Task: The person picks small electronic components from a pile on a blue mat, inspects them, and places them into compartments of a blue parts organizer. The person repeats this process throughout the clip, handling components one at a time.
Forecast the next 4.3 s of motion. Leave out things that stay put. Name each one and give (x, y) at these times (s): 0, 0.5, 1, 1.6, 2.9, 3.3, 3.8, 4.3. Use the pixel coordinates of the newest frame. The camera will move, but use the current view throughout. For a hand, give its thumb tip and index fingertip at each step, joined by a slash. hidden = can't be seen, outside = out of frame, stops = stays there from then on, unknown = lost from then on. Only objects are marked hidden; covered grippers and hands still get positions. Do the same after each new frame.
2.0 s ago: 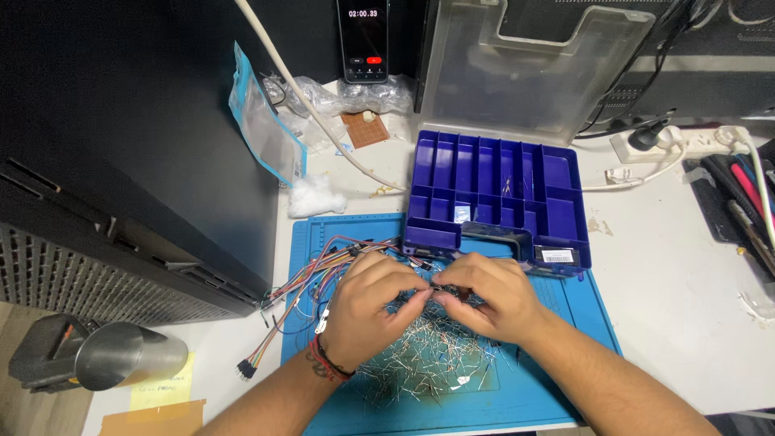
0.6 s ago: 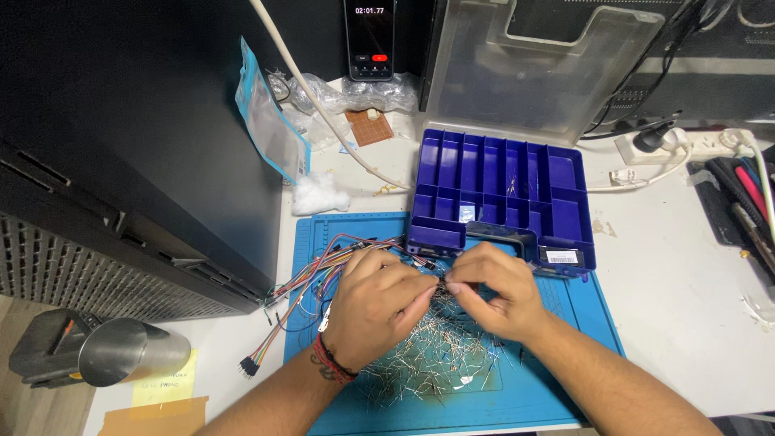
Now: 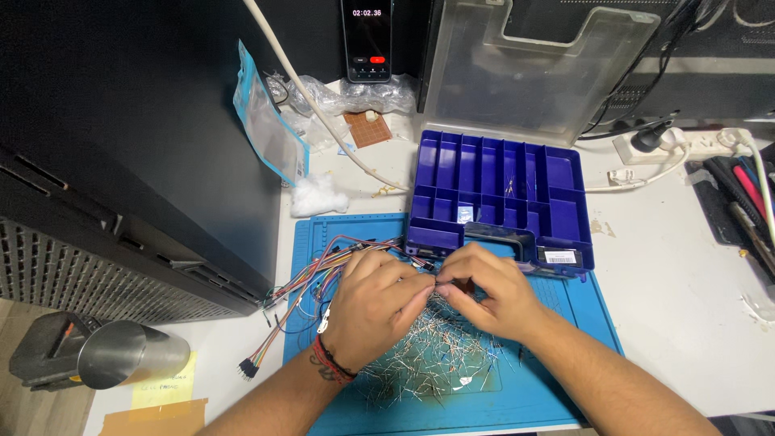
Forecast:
right hand: (440, 287)/(440, 279) (442, 287)/(441, 287) (448, 281)/(445, 283) (446, 283)/(445, 283) (445, 289)/(443, 289) (444, 285)/(440, 273) (426, 307)/(437, 251) (433, 296)/(443, 277)

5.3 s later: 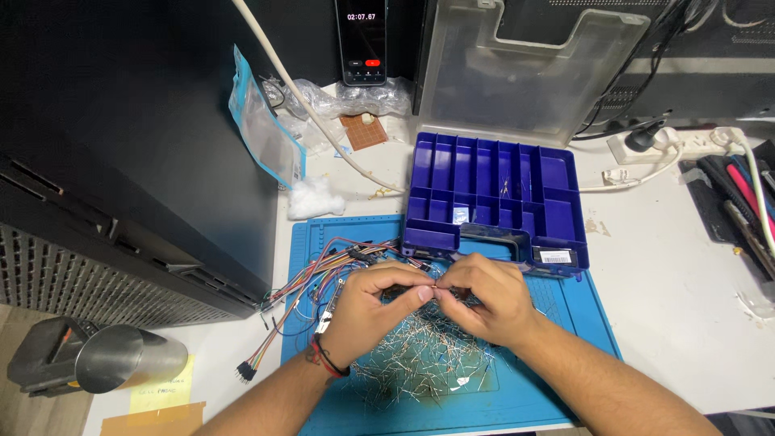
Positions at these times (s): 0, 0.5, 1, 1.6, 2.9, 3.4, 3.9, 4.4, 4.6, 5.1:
small wire-lead diode: (434, 287) (433, 286) (433, 286) (453, 255) hidden hidden hidden hidden hidden hidden
small blue and yellow circuit module: hidden hidden hidden hidden hidden hidden hidden (423, 269) (439, 263) (426, 240)
left hand: (431, 293)/(433, 287) (428, 287)/(429, 287) (428, 288)/(429, 287) (418, 275)/(413, 245) (392, 299)/(392, 292) (389, 293)/(383, 291) (402, 275)/(398, 280) (416, 281)/(414, 265) (412, 276)/(404, 251) (404, 271)/(404, 260)
right hand: (435, 290)/(442, 284) (437, 289)/(442, 284) (436, 287)/(440, 281) (462, 250)/(467, 252) (464, 247)/(459, 238) (449, 263)/(444, 257) (428, 284)/(422, 271) (432, 279)/(434, 276) (444, 262)/(447, 265) (454, 242)/(451, 234)

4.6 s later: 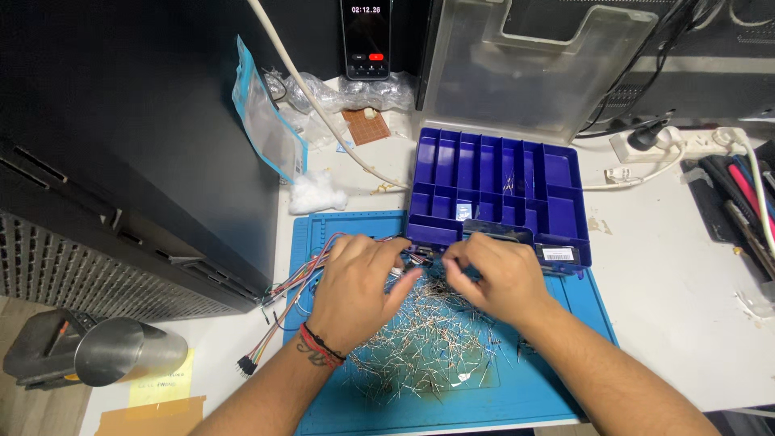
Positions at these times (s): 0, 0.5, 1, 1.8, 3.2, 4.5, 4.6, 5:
small blue and yellow circuit module: (443, 259) (431, 236) stops
left hand: (416, 272)/(408, 246) (408, 267)/(408, 256) (404, 291)/(414, 291) (418, 283)/(419, 285) (423, 285)/(431, 284) (419, 281)/(423, 281) (421, 283)/(422, 285) (413, 286)/(414, 285)
right hand: (448, 258)/(451, 262) (458, 238)/(455, 231) (462, 242)/(457, 232) (437, 286)/(434, 272) (432, 288)/(435, 286) (437, 283)/(440, 285) (435, 288)/(440, 285) (434, 286)/(435, 277)

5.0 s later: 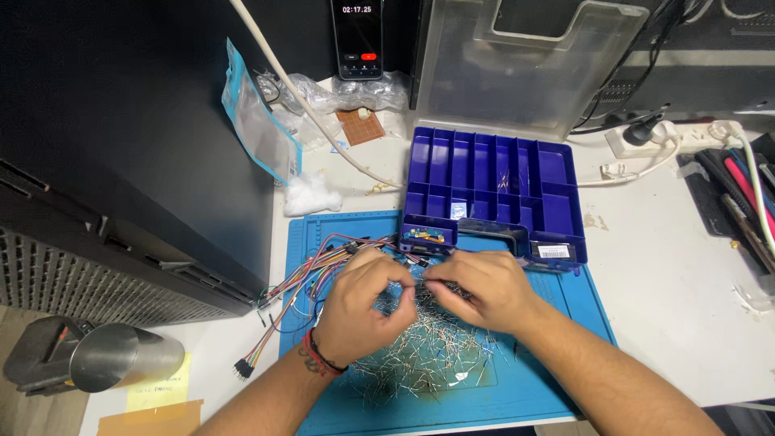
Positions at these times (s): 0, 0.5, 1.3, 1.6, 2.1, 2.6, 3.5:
small wire-lead diode: (420, 282) (425, 284) (431, 284) (431, 283) (430, 283) (431, 282) (514, 177)
left hand: (407, 286)/(408, 285) (418, 279)/(417, 279) (420, 283)/(426, 283) (421, 281)/(424, 280) (415, 281)/(422, 281) (420, 281)/(422, 279) (419, 281)/(423, 269)
right hand: (428, 286)/(429, 277) (425, 294)/(432, 281) (434, 286)/(439, 283) (437, 282)/(441, 280) (434, 285)/(440, 280) (438, 283)/(440, 280) (522, 176)/(529, 176)

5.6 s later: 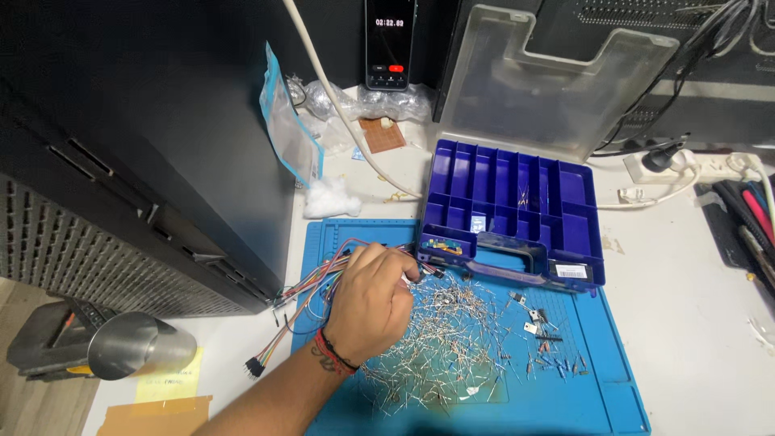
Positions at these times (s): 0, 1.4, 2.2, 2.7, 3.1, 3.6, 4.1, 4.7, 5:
small wire-lead diode: (413, 282) (444, 283) (451, 288) stops
left hand: (394, 279)/(415, 280) (439, 288)/(437, 285) (445, 290)/(449, 286) (449, 294)/(446, 281) (442, 291)/(447, 293) stops
right hand: outside (449, 291)/(449, 270) (454, 292)/(456, 288) stops

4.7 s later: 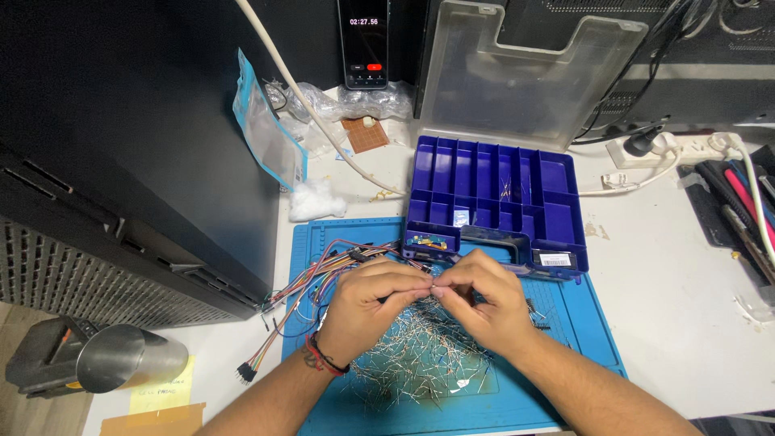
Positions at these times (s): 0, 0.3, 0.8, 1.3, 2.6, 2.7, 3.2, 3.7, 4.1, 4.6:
small wire-lead diode: (432, 287) (432, 286) (430, 284) (427, 287) (428, 288) (428, 285) (511, 192) hidden hidden hidden
left hand: (426, 289)/(430, 287) (425, 289)/(429, 288) (422, 285)/(424, 281) (420, 287)/(418, 286) (422, 287)/(419, 288) (420, 284)/(417, 285) (405, 272)/(400, 248) (400, 274)/(404, 251) (391, 264)/(395, 247) (389, 262)/(393, 247)
right hand: (436, 290)/(437, 284) (436, 289)/(436, 285) (437, 286)/(441, 284) (432, 293)/(442, 288) (435, 292)/(438, 288) (435, 289)/(439, 283) (522, 196)/(531, 205) (506, 202)/(523, 161) (438, 298)/(449, 285) (421, 332)/(428, 311)

